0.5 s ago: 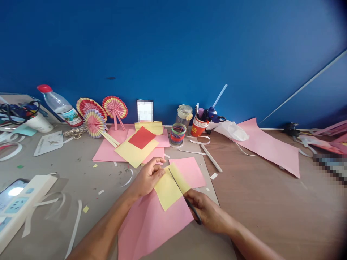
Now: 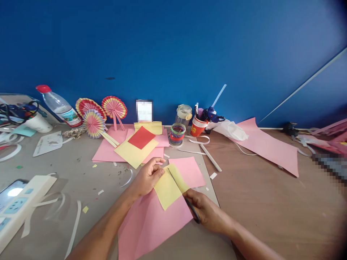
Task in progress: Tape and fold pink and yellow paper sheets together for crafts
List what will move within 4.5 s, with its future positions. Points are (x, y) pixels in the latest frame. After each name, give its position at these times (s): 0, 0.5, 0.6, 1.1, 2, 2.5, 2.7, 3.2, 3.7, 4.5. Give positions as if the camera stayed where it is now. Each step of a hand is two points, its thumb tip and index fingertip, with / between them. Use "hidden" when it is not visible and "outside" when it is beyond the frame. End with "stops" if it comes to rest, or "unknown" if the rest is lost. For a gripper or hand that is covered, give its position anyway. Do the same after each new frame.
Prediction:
black-handled scissors: (187, 201) (188, 202) (188, 202) (188, 203) (185, 198) (185, 197) (185, 197) (185, 196) (193, 183) (200, 187)
large pink paper sheet: (153, 222) (154, 222) (154, 222) (154, 223) (155, 227) (155, 229) (155, 230) (154, 229) (151, 224) (149, 221)
narrow yellow paper strip: (179, 178) (180, 179) (179, 178) (180, 179) (179, 182) (182, 183) (182, 184) (182, 183) (196, 182) (186, 175)
left hand: (166, 169)/(165, 163) (166, 169)/(165, 164) (166, 169)/(165, 164) (166, 169)/(165, 163) (170, 171)/(167, 166) (170, 173)/(168, 165) (170, 173)/(168, 165) (169, 172)/(167, 164) (168, 173)/(168, 172) (165, 172)/(165, 172)

